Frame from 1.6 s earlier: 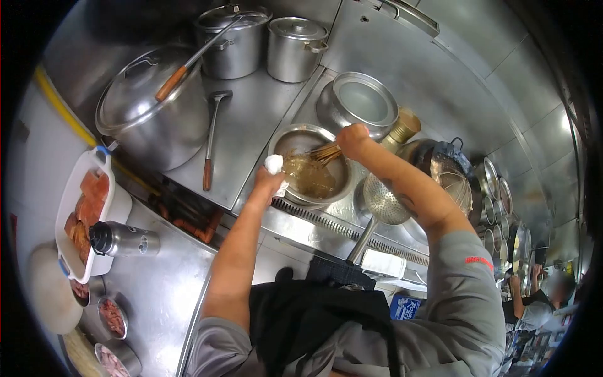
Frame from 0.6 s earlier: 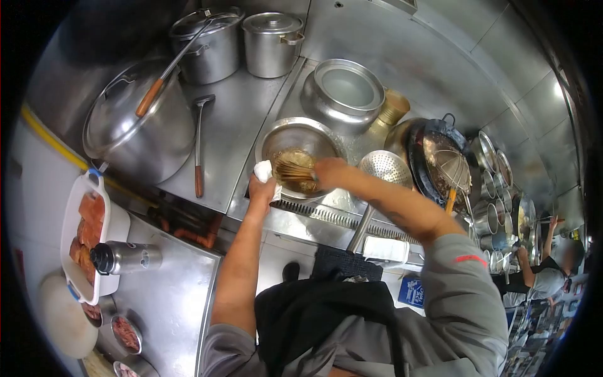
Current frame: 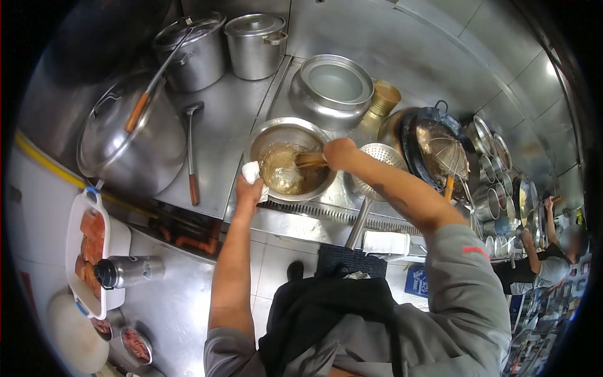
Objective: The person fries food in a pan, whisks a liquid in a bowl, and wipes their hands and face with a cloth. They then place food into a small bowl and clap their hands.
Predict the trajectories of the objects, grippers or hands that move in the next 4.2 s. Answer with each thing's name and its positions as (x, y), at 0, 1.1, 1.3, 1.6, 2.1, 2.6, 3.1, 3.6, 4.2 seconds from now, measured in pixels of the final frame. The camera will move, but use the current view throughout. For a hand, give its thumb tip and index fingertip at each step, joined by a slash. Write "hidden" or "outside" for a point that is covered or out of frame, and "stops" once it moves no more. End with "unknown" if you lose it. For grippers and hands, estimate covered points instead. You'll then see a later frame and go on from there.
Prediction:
bamboo wok brush: (316, 159) (298, 181) (313, 170) (285, 177) (281, 167) (282, 153) (274, 170) (287, 146) (311, 144)
right hand: (326, 162)/(328, 158) (316, 192)/(320, 182) (321, 175)/(331, 165) (301, 187)/(304, 176) (307, 165)/(305, 159) (302, 159)/(300, 153) (283, 173)/(287, 182) (294, 143)/(283, 152) (330, 153)/(329, 146)

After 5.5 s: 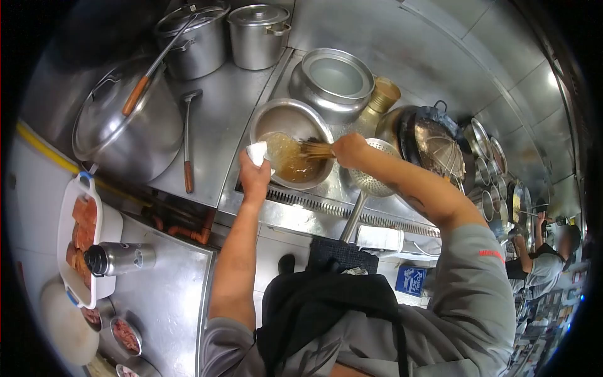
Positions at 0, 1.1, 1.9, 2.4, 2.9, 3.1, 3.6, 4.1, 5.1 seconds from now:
bamboo wok brush: (322, 150) (313, 145) (295, 158) (302, 146) (313, 174) (316, 149) (316, 174) (298, 176) (314, 165)
small white cloth: (257, 155) (259, 161) (259, 161) (259, 166) (258, 168) (259, 169) (256, 170) (256, 165) (258, 159)
left hand: (266, 160)/(251, 147) (266, 165)/(253, 154) (268, 165)/(253, 155) (267, 169)/(252, 159) (267, 171)/(251, 160) (268, 171)/(252, 159) (265, 174)/(250, 163) (266, 169)/(253, 158) (267, 163)/(253, 154)
right hand: (341, 155)/(342, 152) (326, 151)/(329, 145) (307, 170)/(310, 164) (317, 159)/(317, 157) (328, 175)/(337, 175) (323, 155)/(331, 150) (328, 176)/(331, 169) (310, 182)/(315, 174) (330, 168)/(335, 165)

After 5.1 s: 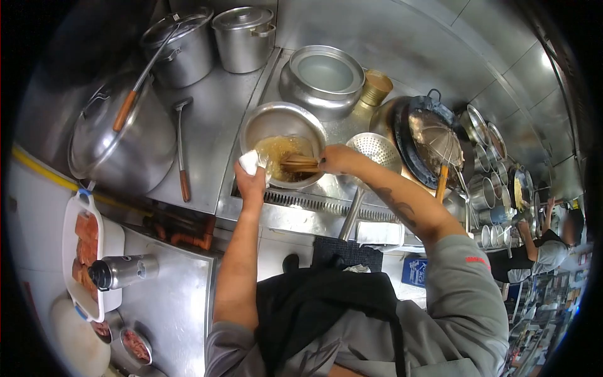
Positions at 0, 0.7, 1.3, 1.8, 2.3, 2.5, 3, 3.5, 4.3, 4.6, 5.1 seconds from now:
stainless steel bowl: (285, 145) (286, 145) (283, 143) (287, 144) (288, 142) (289, 142) (306, 133) (321, 120) (362, 96) (371, 93) (394, 91)
bamboo wok brush: (307, 165) (301, 150) (297, 139) (319, 164) (364, 137) (360, 142) (368, 155) (379, 155) (389, 156) (397, 148) (402, 140)
small white cloth: (251, 163) (247, 159) (246, 157) (247, 151) (245, 147) (250, 135) (292, 102) (314, 86) (366, 80) (384, 82) (408, 134)
left hand: (260, 166)/(245, 158) (259, 165)/(246, 157) (255, 162)/(244, 154) (257, 156)/(245, 148) (255, 153)/(244, 145) (259, 144)/(250, 136) (294, 112)/(282, 103) (316, 96)/(305, 83) (359, 88)/(365, 67) (374, 88)/(387, 66) (392, 126)/(416, 119)
right hand: (323, 167)/(328, 163) (311, 160)/(317, 156) (314, 148)/(315, 147) (334, 162)/(339, 157) (377, 156)/(378, 146) (376, 164)/(379, 154) (381, 177)/(381, 168) (392, 172)/(387, 168) (397, 166)/(387, 168) (404, 151)/(393, 154) (409, 145)/(399, 146)

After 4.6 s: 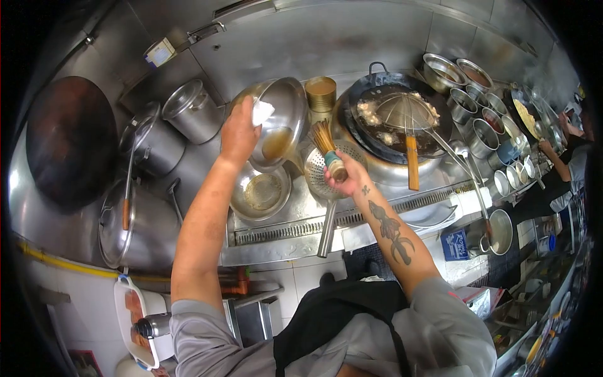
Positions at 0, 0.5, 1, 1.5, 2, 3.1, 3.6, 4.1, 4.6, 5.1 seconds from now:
stainless steel bowl: (271, 123) (276, 113) (262, 132) (248, 184) (247, 196) stops
bamboo wok brush: (329, 153) (330, 141) (324, 142) (323, 168) (332, 184) (488, 184) (485, 189) (463, 173) (467, 181) (466, 180)
small white cloth: (261, 113) (289, 151) (250, 144) (212, 198) (223, 232) (255, 300) (304, 311) (348, 340) (383, 342) (384, 228)
left hand: (258, 123)/(252, 100) (272, 152)/(286, 134) (245, 154)/(240, 129) (220, 198)/(212, 196) (230, 229)/(223, 229) (244, 295)/(252, 291) (292, 302)/(301, 303) (329, 336)/(342, 333) (368, 338)/(371, 333) (389, 235)/(371, 232)
right hand: (337, 151)/(328, 160) (339, 143)/(329, 150) (331, 145)/(321, 154) (327, 177)/(324, 180) (339, 200)/(336, 199) (513, 221)/(502, 209) (500, 202)/(494, 203) (477, 186)/(475, 183) (483, 200)/(484, 188) (482, 283)/(485, 273)

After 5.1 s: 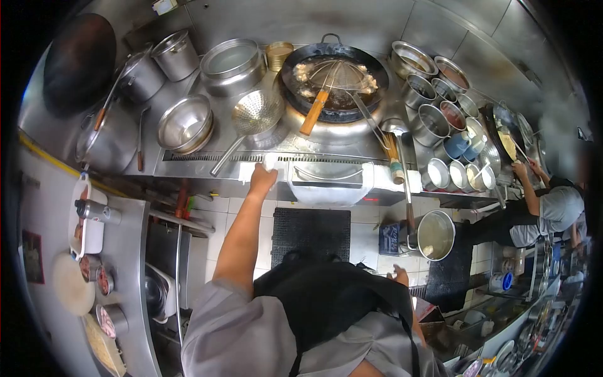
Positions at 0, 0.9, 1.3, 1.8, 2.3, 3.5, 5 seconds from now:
small white cloth: (269, 163) (282, 162) (278, 168) stops
large white towel: (328, 188) (328, 188) (328, 188) (327, 190) (314, 210) (328, 206) (329, 189)
left hand: (272, 171)/(260, 165) (281, 175)/(269, 159) (283, 184)/(275, 176) (310, 209)/(307, 203) (296, 225)/(306, 230) (311, 234)/(313, 235) (360, 334)/(360, 332)
right hand: (388, 275)/(395, 265) (372, 304)/(377, 301) (381, 316)/(385, 313) (366, 316)/(372, 312) (292, 249)/(293, 243) (333, 278)/(341, 267) (346, 344)/(353, 339)

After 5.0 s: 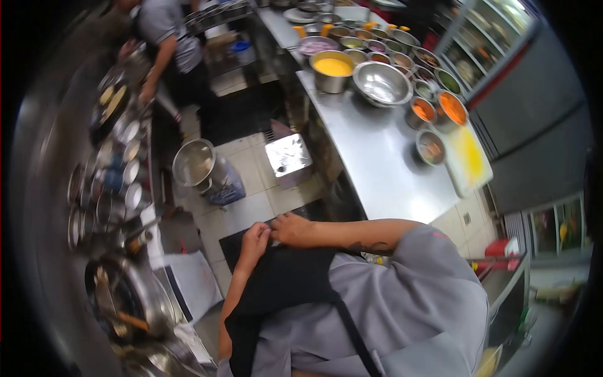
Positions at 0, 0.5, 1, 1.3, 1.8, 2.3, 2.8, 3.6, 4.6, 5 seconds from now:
white towel with red print and blue stripes: hidden (271, 239) (236, 210) (198, 228) outside outside outside outside (164, 225) (164, 237)
left hand: (268, 230)/(268, 230) (260, 231)/(259, 228) (213, 228)/(212, 213) (194, 254)/(174, 236) unknown
right hand: (285, 240)/(277, 234) (277, 235)/(272, 233) (239, 181)/(231, 173) (211, 206)/(197, 184) outside unknown

